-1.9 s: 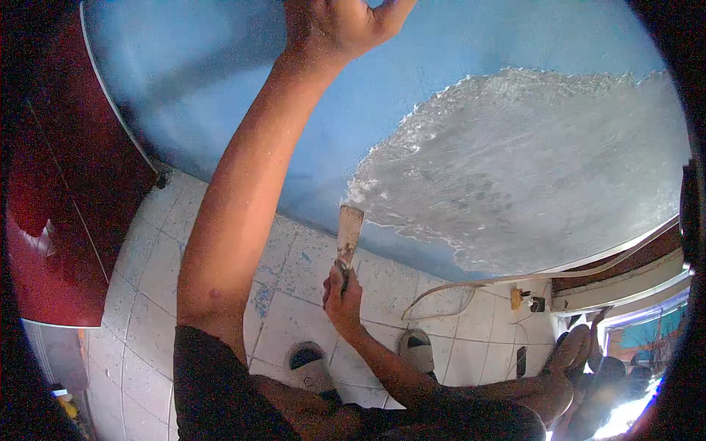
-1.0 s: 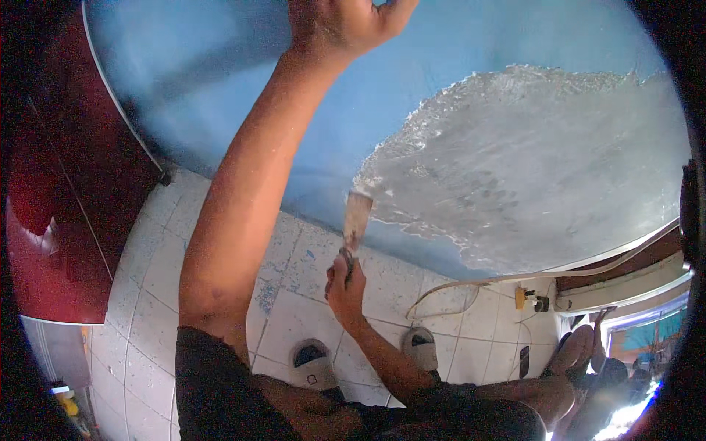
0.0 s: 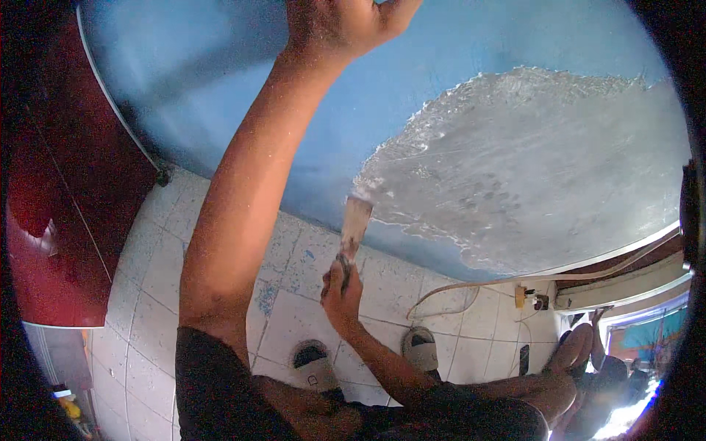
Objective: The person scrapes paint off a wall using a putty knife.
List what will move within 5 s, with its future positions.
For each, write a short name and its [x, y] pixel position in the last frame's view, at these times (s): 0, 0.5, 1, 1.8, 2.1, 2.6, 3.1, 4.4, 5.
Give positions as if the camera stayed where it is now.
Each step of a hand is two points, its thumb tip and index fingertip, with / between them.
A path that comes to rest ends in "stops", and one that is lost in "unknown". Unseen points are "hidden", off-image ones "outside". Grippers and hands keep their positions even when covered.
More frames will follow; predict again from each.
metal putty knife with dark handle: [352, 237] [361, 215] [350, 241] [353, 216] [362, 218] [353, 237] [362, 208] [354, 233] [360, 222]
right hand: [335, 265]/[331, 270] [338, 249]/[335, 249] [336, 264]/[330, 268] [335, 247]/[331, 247] [340, 250]/[337, 249] [336, 261]/[333, 257] [338, 243]/[335, 240] [338, 254]/[332, 254] [337, 254]/[332, 256]

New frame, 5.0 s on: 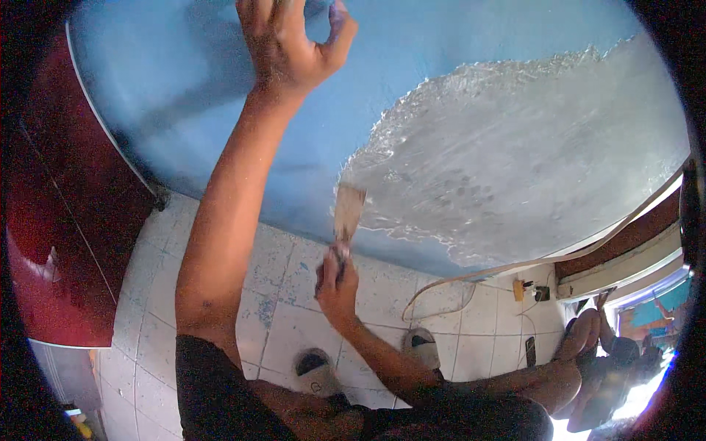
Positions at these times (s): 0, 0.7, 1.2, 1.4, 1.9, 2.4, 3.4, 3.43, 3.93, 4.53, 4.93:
metal putty knife with dark handle: [345, 229] [343, 230] [345, 210] [342, 240] [344, 203] [340, 220] [325, 286] [326, 286] [360, 297] hidden hidden
left hand: [329, 6]/outside [329, 4]/outside [328, 4]/outside [328, 4]/outside [333, 5]/outside [334, 6]/outside [327, 4]/outside [326, 3]/outside outside outside outside
right hand: [326, 261]/[322, 263] [322, 261]/[317, 258] [328, 238]/[324, 236] [325, 262]/[319, 260] [326, 230]/[321, 238] [323, 249]/[316, 251] [344, 286]/[335, 268] [345, 288]/[337, 272] [363, 274]/[364, 267] unknown

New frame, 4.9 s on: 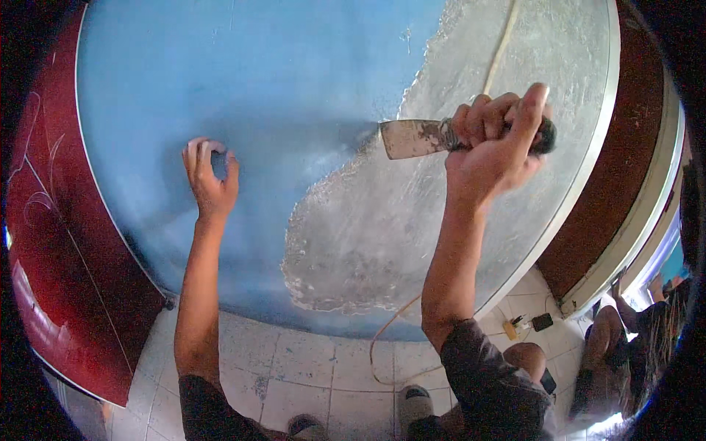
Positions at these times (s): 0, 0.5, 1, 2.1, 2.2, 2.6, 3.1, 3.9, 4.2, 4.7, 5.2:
metal putty knife with dark handle: [450, 136] [483, 142] [469, 164] [478, 157] [452, 140] [441, 150] [417, 157] [407, 164] [414, 162] [421, 172] [398, 180]
left hand: [232, 153]/[221, 154] [231, 156]/[219, 155] [229, 168]/[219, 165] stops
right hand: [567, 122]/[530, 140] [584, 122]/[537, 132] [547, 135]/[510, 159] [552, 140]/[521, 160] [542, 128]/[511, 150] [518, 125]/[494, 148] [474, 109]/[457, 142] [502, 139]/[473, 166] [511, 121]/[477, 158] [497, 135]/[471, 161] [500, 149]/[466, 177]

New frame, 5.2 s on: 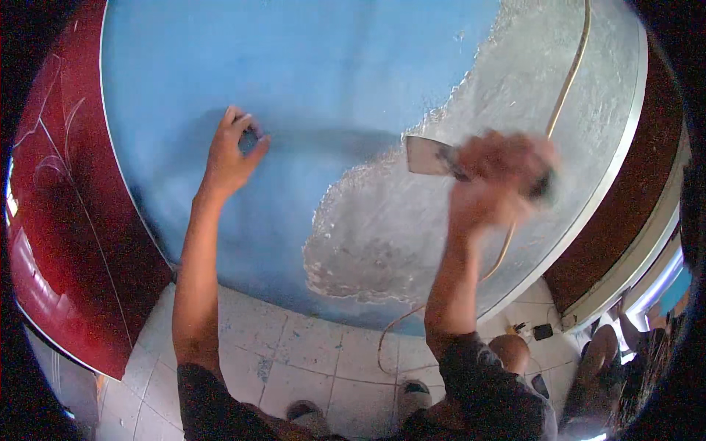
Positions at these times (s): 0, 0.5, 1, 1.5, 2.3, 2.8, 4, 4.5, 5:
metal putty knife with dark handle: [461, 164] [449, 156] [433, 186] [444, 186] [429, 180] [426, 184] [397, 187] [380, 189] [360, 198]
right hand: [558, 151]/[524, 171] [521, 130]/[497, 145] [499, 164]/[477, 183] [515, 185]/[483, 197] [503, 171]/[488, 184] [501, 183]/[467, 189] [478, 198]/[446, 210] [459, 203]/[432, 208] [421, 183]/[406, 202]

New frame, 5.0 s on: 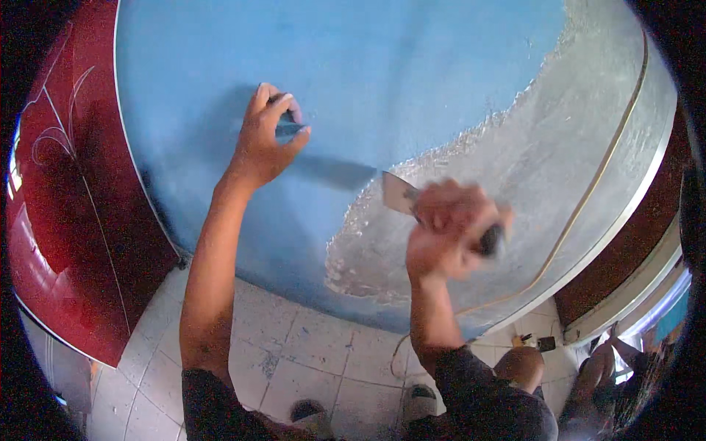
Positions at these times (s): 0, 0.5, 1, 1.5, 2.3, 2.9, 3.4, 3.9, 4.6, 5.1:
metal putty knife with dark handle: [426, 206] [451, 222] [436, 214] [437, 208] [428, 218] [440, 213] [430, 207] [410, 204] [425, 216] [429, 229]
right hand: [498, 199]/[473, 216] [513, 217]/[482, 229] [518, 219]/[484, 235] [521, 230]/[481, 231] [518, 257]/[482, 253] [527, 264]/[490, 265] [500, 229]/[470, 239] [477, 206]/[452, 218] [479, 222]/[457, 236] [475, 226]/[453, 231]

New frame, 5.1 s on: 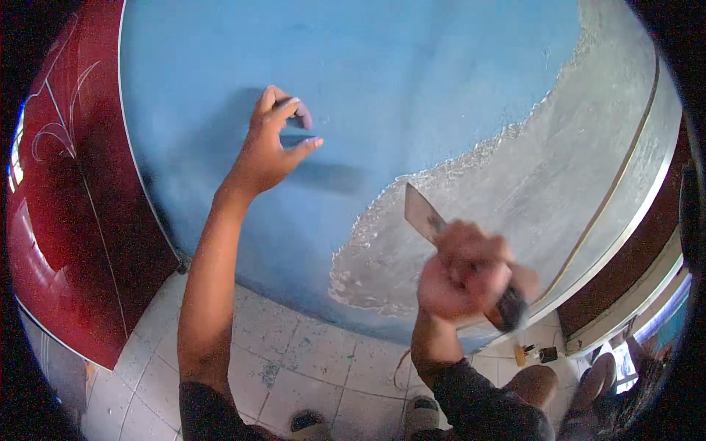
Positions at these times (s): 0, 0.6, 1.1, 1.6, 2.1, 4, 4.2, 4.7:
metal putty knife with dark handle: [448, 243] [441, 216] [431, 213] [402, 213] [424, 215] [403, 231] [375, 225] [383, 226]
right hand: [498, 240]/[472, 244] [509, 239]/[486, 247] [483, 205]/[471, 212] [471, 184]/[451, 204] [483, 215]/[477, 218] [461, 235]/[450, 243] [401, 213]/[412, 222] [423, 213]/[426, 226]

